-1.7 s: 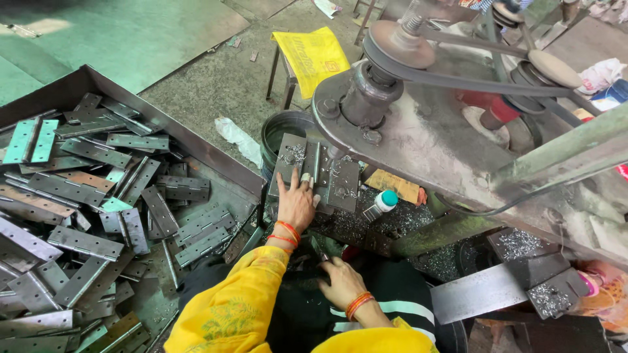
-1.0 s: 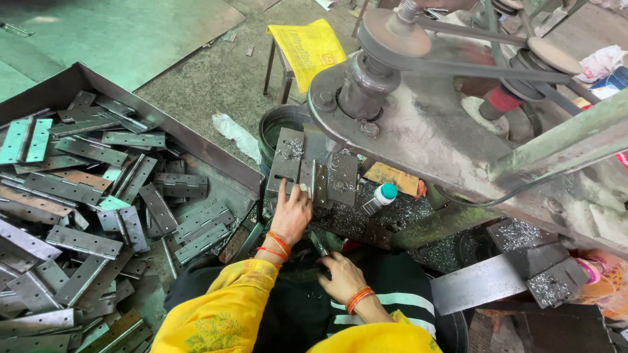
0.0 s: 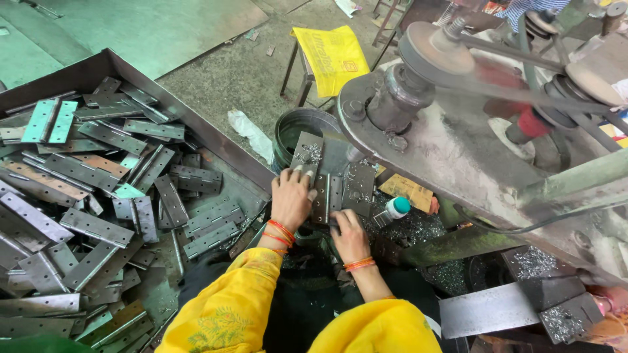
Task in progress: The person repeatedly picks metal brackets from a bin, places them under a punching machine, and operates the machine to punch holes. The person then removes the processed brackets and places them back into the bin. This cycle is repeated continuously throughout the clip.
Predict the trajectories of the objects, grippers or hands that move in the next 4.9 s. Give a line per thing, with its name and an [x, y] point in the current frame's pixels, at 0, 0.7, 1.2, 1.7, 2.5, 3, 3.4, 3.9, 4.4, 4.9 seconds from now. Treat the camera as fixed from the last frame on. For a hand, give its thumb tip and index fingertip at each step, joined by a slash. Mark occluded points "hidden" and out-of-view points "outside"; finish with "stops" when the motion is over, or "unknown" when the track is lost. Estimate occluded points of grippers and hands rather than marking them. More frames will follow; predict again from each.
steel hinge with holes: [328, 197] [331, 183] [328, 182] [328, 182] [330, 167] [334, 160] [335, 157] [335, 150] [331, 160] [331, 160]
bent metal machine lever: [333, 259] [328, 256] [326, 254] [327, 255] [333, 247] [329, 262] [334, 250] [332, 258] [321, 251] [322, 248]
left hand: [315, 190]/[309, 170] [328, 211]/[323, 185] [327, 208]/[321, 186] [324, 202]/[321, 181] [329, 189]/[326, 175] [335, 190]/[329, 173] [334, 186]/[326, 168] [335, 179]/[325, 159] [211, 236]/[206, 217] [202, 247]/[207, 228]
right hand: [334, 227]/[334, 212] [328, 287]/[327, 268] [327, 285]/[326, 270] [325, 282]/[324, 268] [331, 277]/[331, 263] [328, 294]/[326, 282] [332, 279]/[334, 264] [332, 288]/[333, 272] [326, 273]/[328, 262] [326, 274]/[327, 264]

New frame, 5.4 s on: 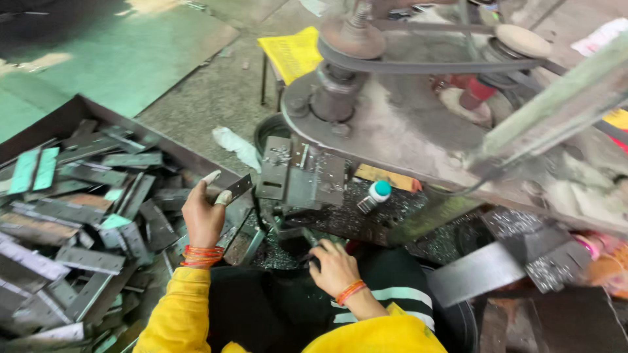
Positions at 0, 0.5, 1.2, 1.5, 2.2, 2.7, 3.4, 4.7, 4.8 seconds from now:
steel hinge with holes: [304, 157] [304, 157] [309, 149] [309, 145] [307, 141] [306, 136] hidden hidden hidden
steel hinge with holes: [230, 192] [304, 183] [306, 183] [307, 179] [306, 178] [304, 172] [307, 166] [305, 152] [306, 150]
bent metal machine lever: [310, 239] [312, 231] [319, 241] [319, 242] [320, 237] [317, 250] [320, 253] [318, 247] [316, 254]
left hand: [226, 197]/[215, 178] [293, 230]/[312, 199] [301, 214]/[314, 196] [305, 213]/[315, 194] [309, 205]/[302, 182] [309, 202]/[302, 181] [309, 186]/[304, 175] [312, 176]/[305, 160] [312, 176]/[305, 162]
right hand: [312, 264]/[314, 256] [311, 262]/[315, 251] [315, 275]/[319, 255] [320, 279]/[321, 261] [318, 262]/[320, 250] [322, 290]/[321, 279] [323, 285]/[321, 275] [321, 279]/[320, 264] [320, 288]/[317, 274]

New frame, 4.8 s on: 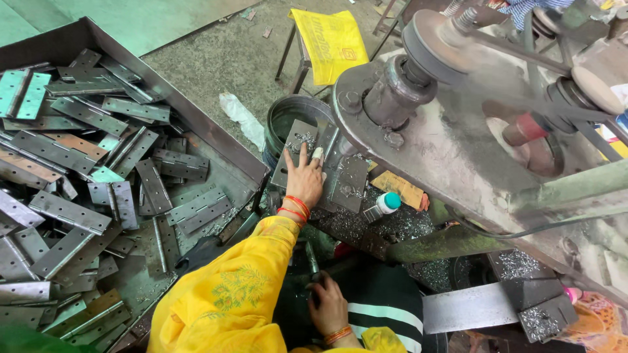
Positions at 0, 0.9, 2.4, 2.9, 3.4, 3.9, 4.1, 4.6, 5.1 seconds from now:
steel hinge with holes: [329, 149] [323, 195] [324, 189] [324, 184] [323, 172] [325, 165] [327, 161] [328, 156] [336, 149]
bent metal machine lever: [312, 260] [317, 257] hidden [315, 264] [318, 249] [320, 249] [317, 248] [316, 250] [318, 261]
left hand: [325, 176]/[319, 159] [314, 227]/[307, 210] [320, 218]/[316, 194] [313, 213]/[316, 184] [320, 196]/[316, 173] [318, 189]/[317, 172] [324, 183]/[321, 169] [322, 191]/[317, 169] [332, 181]/[324, 160]
right hand: [310, 297]/[310, 281] [310, 291]/[316, 277] [323, 232]/[324, 218] [313, 302]/[312, 276] [316, 283]/[319, 265] [317, 281]/[318, 266] [317, 283]/[319, 266] [315, 283]/[316, 270] [317, 296]/[316, 286]

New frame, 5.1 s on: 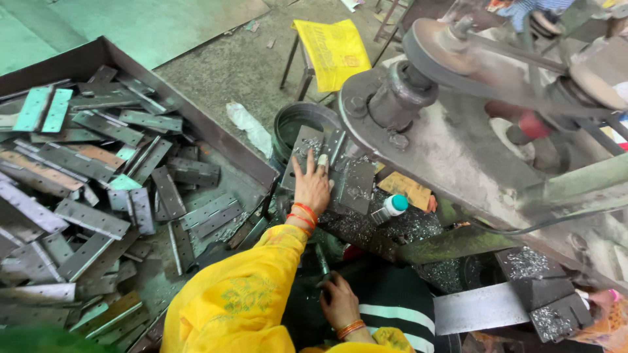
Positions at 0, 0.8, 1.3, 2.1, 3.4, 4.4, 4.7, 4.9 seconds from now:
steel hinge with holes: [336, 150] [327, 151] [327, 151] [327, 153] [327, 139] hidden hidden hidden
steel hinge with holes: [212, 216] [203, 215] [213, 177] [322, 186] [321, 177] [322, 166] stops
bent metal machine lever: [322, 260] [317, 251] [317, 249] [317, 251] [316, 256] [315, 256] [315, 252] [320, 242]
left hand: [333, 182]/[325, 161] [214, 203]/[210, 195] [219, 182]/[209, 167] [307, 221]/[326, 200] [319, 203]/[318, 181] [316, 188]/[312, 176] [318, 186]/[313, 171] [323, 182]/[316, 174]
right hand: [322, 294]/[321, 284] [319, 278]/[320, 265] [317, 279]/[318, 267] [316, 284]/[320, 269] [315, 289]/[315, 276] [316, 287]/[315, 279] [314, 286]/[314, 275] [320, 272]/[322, 259]

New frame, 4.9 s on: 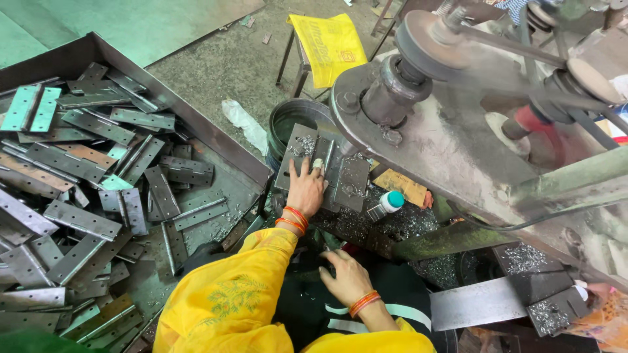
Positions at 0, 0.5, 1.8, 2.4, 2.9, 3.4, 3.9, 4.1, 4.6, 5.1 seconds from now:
steel hinge with holes: [326, 161] [329, 155] [322, 181] [320, 198] [353, 194] [320, 189] [322, 179] [324, 177] [323, 165] [327, 156]
bent metal machine lever: [323, 242] [318, 254] [320, 247] [320, 248] [327, 254] [322, 255] [318, 257] [324, 251] [317, 255] [319, 250]
left hand: [326, 181]/[319, 173] [326, 186]/[321, 168] [318, 210]/[308, 200] [313, 210]/[319, 192] [327, 187]/[331, 174] [317, 221]/[313, 187] [319, 206]/[314, 181] [322, 200]/[316, 181] [319, 188]/[315, 169] [327, 177]/[321, 166]
right hand: [324, 272]/[325, 259] [319, 291]/[319, 280] [319, 276]/[321, 263] [317, 276]/[320, 257] [361, 208]/[367, 201] [323, 230]/[324, 213] [316, 292]/[316, 274] [321, 282]/[322, 267] [316, 289]/[315, 275] [318, 283]/[320, 265]

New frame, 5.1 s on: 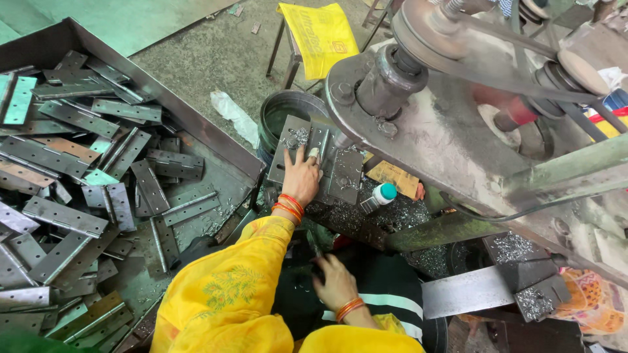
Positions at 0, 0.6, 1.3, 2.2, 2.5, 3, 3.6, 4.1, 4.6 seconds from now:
steel hinge with holes: [322, 150] [324, 143] [319, 144] [319, 144] [319, 144] [319, 144] [319, 144] [321, 139] [320, 131]
steel hinge with holes: [190, 207] [190, 207] [190, 207] [193, 199] [211, 169] [290, 183] [306, 187] [313, 180] [313, 172]
left hand: [321, 172]/[315, 160] [320, 179]/[312, 166] [253, 150]/[244, 140] [204, 192]/[207, 188] [204, 172]/[205, 150] [291, 177]/[279, 144] [301, 217]/[303, 179] [304, 217]/[309, 176] [300, 208]/[308, 173]
right hand: [314, 279]/[315, 261] [320, 266]/[320, 252] [319, 280]/[319, 265] [313, 269]/[314, 256] [311, 269]/[312, 256] [312, 270]/[314, 256] [311, 270]/[313, 256] [312, 271]/[315, 255] [306, 294]/[306, 279]

